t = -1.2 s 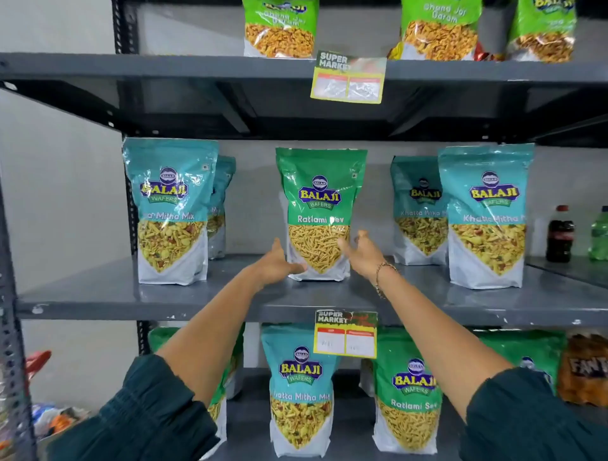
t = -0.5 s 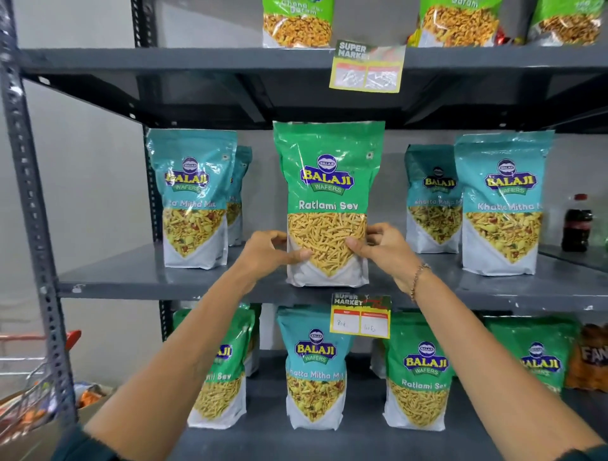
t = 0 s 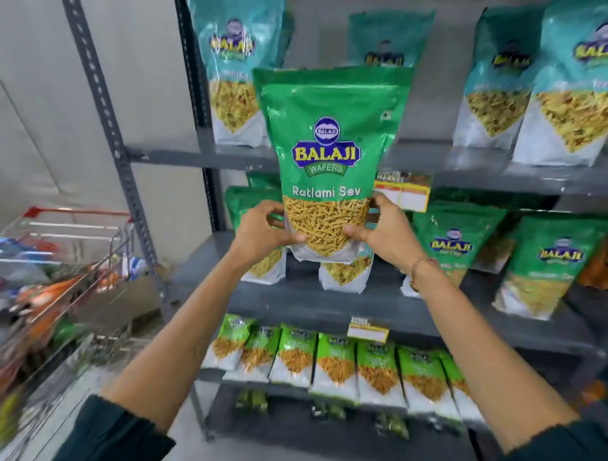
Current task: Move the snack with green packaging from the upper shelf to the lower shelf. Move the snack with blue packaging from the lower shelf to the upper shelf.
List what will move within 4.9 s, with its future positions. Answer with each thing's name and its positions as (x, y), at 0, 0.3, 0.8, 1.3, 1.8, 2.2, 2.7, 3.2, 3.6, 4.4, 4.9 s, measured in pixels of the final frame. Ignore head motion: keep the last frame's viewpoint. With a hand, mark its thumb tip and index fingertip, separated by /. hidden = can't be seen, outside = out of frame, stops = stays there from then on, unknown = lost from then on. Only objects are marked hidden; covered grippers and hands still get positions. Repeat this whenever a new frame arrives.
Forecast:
green Balaji Ratlami Sev pouch: (329, 166) (303, 237) (292, 252) stops
blue Balaji Khatta Mitha Mix pouch: (346, 264) (346, 264) (346, 264) (346, 264) (346, 264) (354, 231) (372, 246) (405, 278) (410, 119) (385, 65) (386, 79)
left hand: (309, 241)/(289, 217) (288, 284)/(270, 263) (276, 291)/(262, 276) (279, 294)/(260, 297) (333, 266)/(312, 261) (341, 278)/(327, 260) (359, 291)/(351, 273) (363, 332)/(351, 300) (370, 216)/(344, 182) (368, 121)/(353, 103) (379, 125)/(356, 116)
right hand: (340, 227)/(356, 197) (312, 279)/(324, 254) (301, 286)/(313, 262) (311, 285)/(316, 270) (359, 275)/(378, 266) (353, 275)/(359, 262) (374, 287)/(390, 280) (391, 341)/(407, 322) (407, 219)/(416, 194) (390, 119)/(396, 105) (392, 126)/(399, 114)

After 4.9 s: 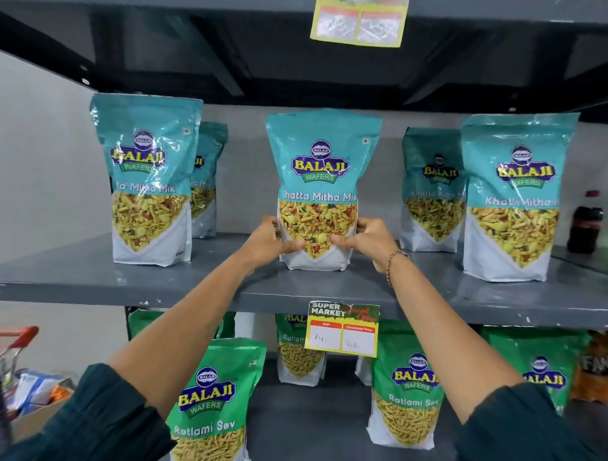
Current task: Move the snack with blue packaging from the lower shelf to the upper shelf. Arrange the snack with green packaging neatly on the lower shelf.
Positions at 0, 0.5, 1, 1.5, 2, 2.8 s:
green Balaji Ratlami Sev pouch: (211, 407) (211, 407) (211, 407) (211, 407) (218, 400) (303, 369)
blue Balaji Khatta Mitha Mix pouch: (319, 190) (320, 193) (324, 205) stops
left hand: (312, 243)/(290, 227) (309, 245)/(301, 232) (272, 230)/(261, 223) outside outside/(181, 447) (292, 431)/(270, 408)
right hand: (328, 240)/(336, 226) (329, 239)/(335, 229) (347, 224)/(353, 218) outside/(263, 433) outside/(246, 442) (308, 438)/(318, 413)

